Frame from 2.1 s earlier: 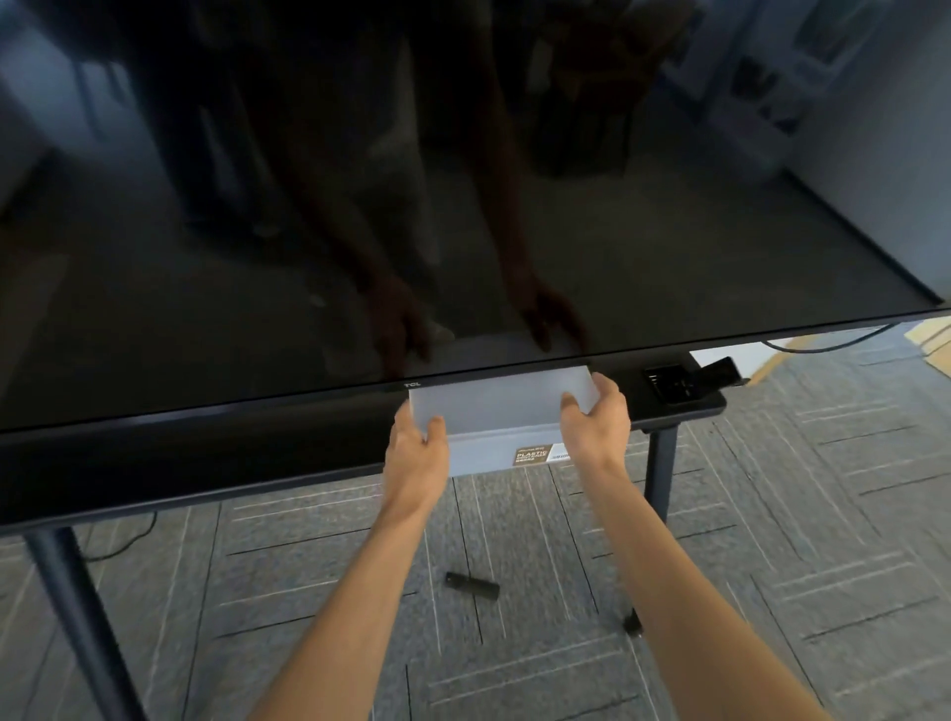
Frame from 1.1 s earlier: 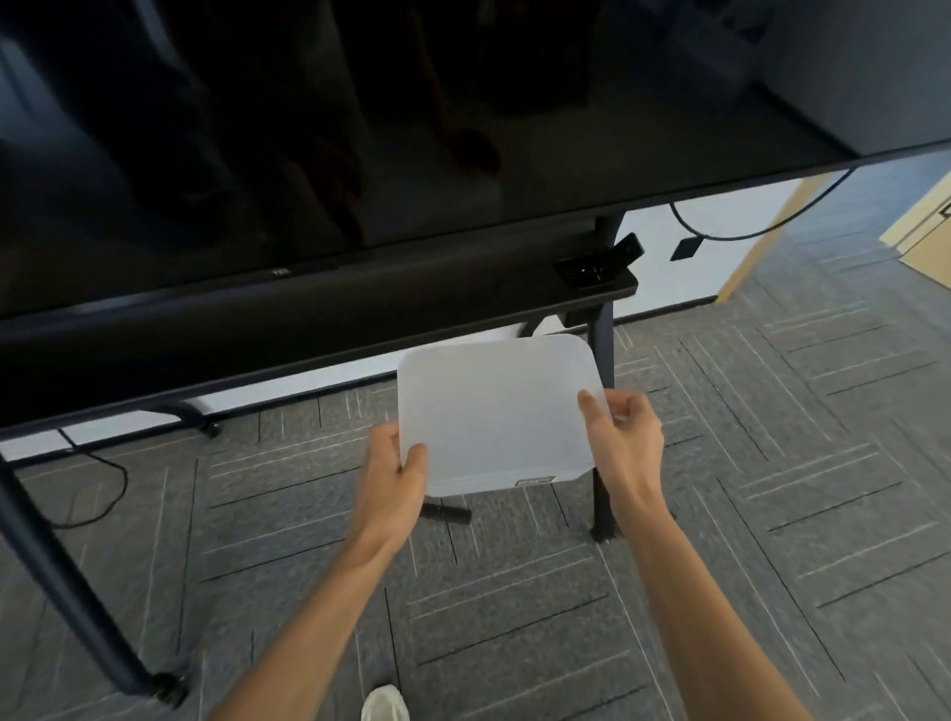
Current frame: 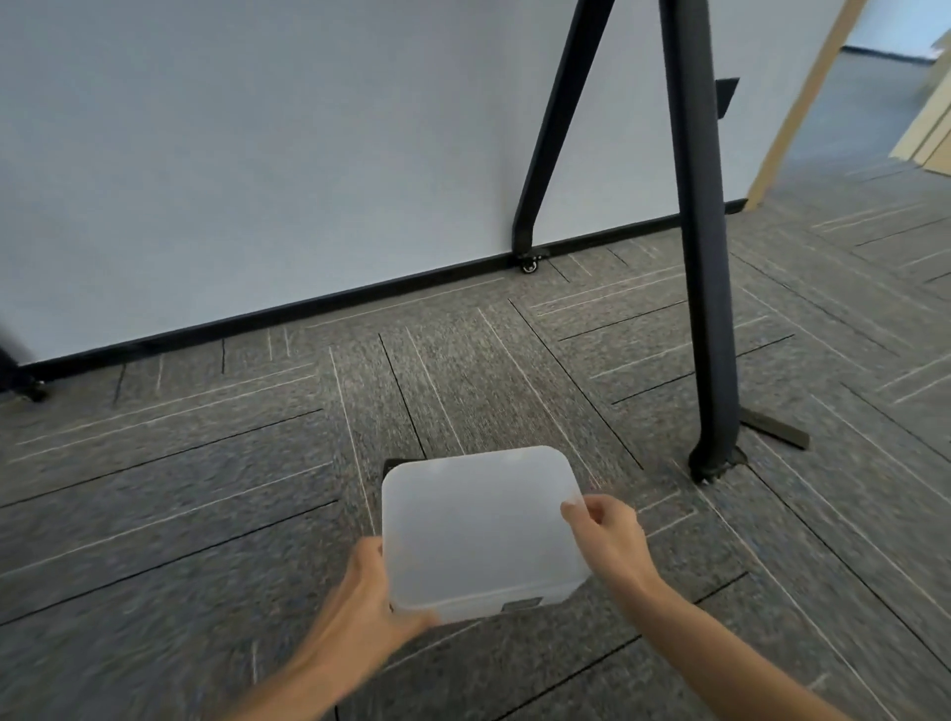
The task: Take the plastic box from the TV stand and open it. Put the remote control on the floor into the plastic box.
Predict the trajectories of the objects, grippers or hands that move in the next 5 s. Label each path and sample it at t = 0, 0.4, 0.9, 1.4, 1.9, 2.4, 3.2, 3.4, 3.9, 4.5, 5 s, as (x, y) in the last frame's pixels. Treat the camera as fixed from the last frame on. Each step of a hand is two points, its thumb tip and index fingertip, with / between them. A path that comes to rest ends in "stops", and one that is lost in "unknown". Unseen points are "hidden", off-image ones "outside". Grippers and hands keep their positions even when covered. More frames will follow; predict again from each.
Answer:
translucent plastic box with hinged lid: (483, 532) (475, 590) (477, 585) (426, 606) (388, 624) (378, 626) (367, 633) (368, 633) (368, 633) (366, 632) (408, 613)
slim black remote control: (398, 464) (398, 464) (398, 464) (398, 464) (398, 464) (398, 464) (398, 464) (421, 469) (456, 530) (418, 617) (477, 591)
left hand: (456, 611)/(402, 545) (439, 670)/(387, 621) (411, 657)/(410, 580) (287, 563)/(304, 567) (291, 558)/(281, 556) (252, 593)/(231, 566) (361, 573)/(347, 613) (363, 574)/(349, 615) (366, 574)/(355, 613) (364, 576)/(356, 610) (411, 566)/(398, 594)
right hand: (567, 504)/(565, 513) (554, 556)/(557, 561) (558, 538)/(546, 543) (531, 559)/(519, 535) (493, 516)/(466, 508) (491, 549)/(492, 491) (470, 460)/(465, 461) (438, 482)/(433, 450) (419, 570)/(436, 519) (388, 634)/(411, 564) (496, 560)/(491, 557)

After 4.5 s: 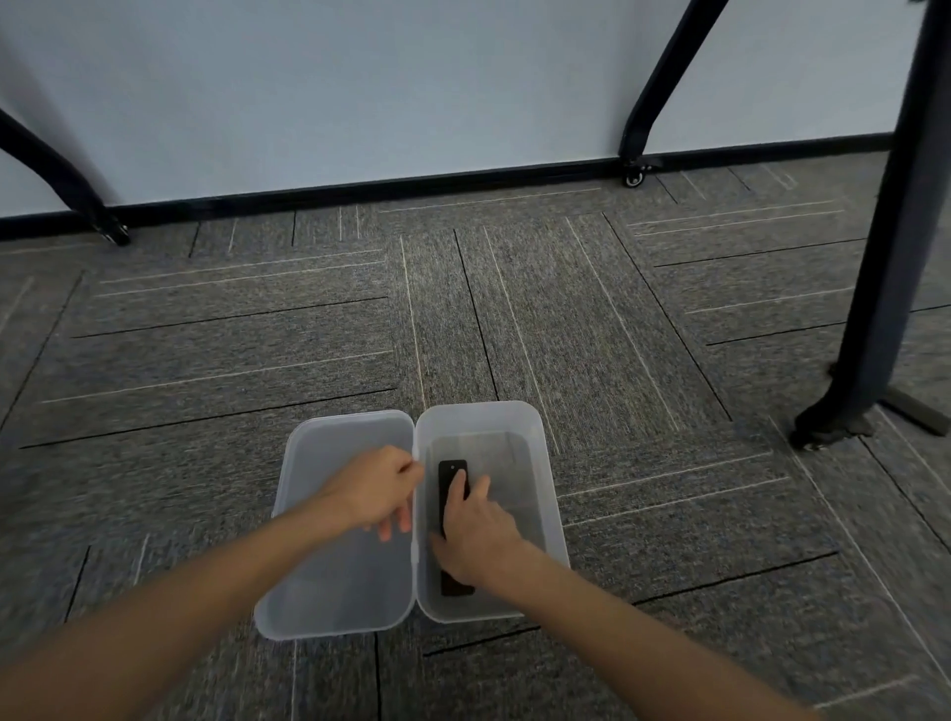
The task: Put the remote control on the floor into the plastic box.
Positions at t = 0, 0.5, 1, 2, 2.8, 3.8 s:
translucent plastic box with hinged lid: (415, 517) (441, 510) (534, 457) (600, 469) (492, 495) (444, 518)
slim black remote control: (453, 520) (474, 537) stops
slim black remote control: (914, 412) (914, 412) (914, 412) (936, 373) (592, 467) (513, 520)
left hand: (417, 465)/(406, 496) (464, 467)/(448, 490) (590, 436)/(582, 448) (668, 425)/(663, 439) (531, 467)/(522, 489) (513, 411)/(516, 419)
right hand: (432, 526)/(463, 465) (565, 476)/(558, 472) (929, 431)/(917, 431) (916, 394)/(934, 415) (599, 484)/(614, 494) (560, 424)/(558, 429)

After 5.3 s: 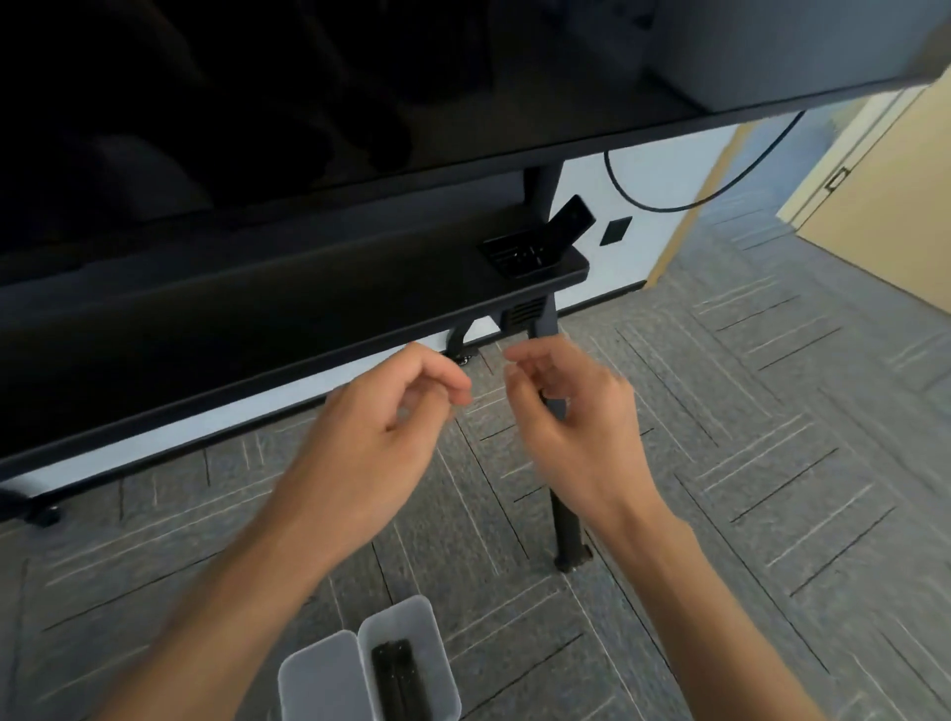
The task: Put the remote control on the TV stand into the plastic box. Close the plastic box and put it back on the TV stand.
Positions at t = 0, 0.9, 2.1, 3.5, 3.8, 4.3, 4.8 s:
translucent plastic box with hinged lid: (369, 669) (369, 669) (369, 669) (368, 681) (403, 670) (421, 656) (418, 652)
large black remote control: (556, 235) (619, 210) (408, 689) hidden hidden hidden hidden
left hand: (444, 387)/(482, 389) (496, 291)/(509, 273) (408, 669)/(412, 667) (325, 633)/(329, 634) (369, 603)/(372, 610) (410, 634)/(420, 607) (414, 650)/(418, 611)
right hand: (514, 373)/(503, 359) (635, 193)/(628, 203) (410, 638)/(400, 611) (389, 691)/(368, 671) (388, 680)/(373, 662) (439, 645)/(446, 659) (440, 647)/(440, 640)

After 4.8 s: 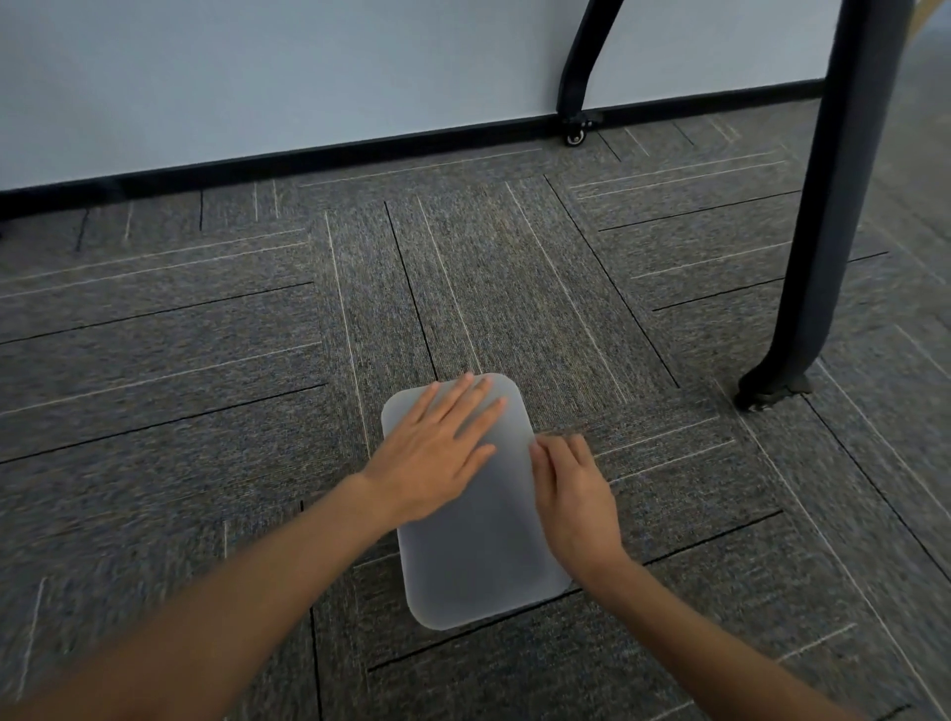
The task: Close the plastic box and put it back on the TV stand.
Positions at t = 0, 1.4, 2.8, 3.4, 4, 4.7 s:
translucent plastic box with hinged lid: (475, 502) (428, 437) outside hidden hidden outside
left hand: (487, 444)/(497, 392) (384, 487)/(362, 409) unknown
right hand: (535, 448)/(532, 445) (519, 441)/(522, 427) unknown

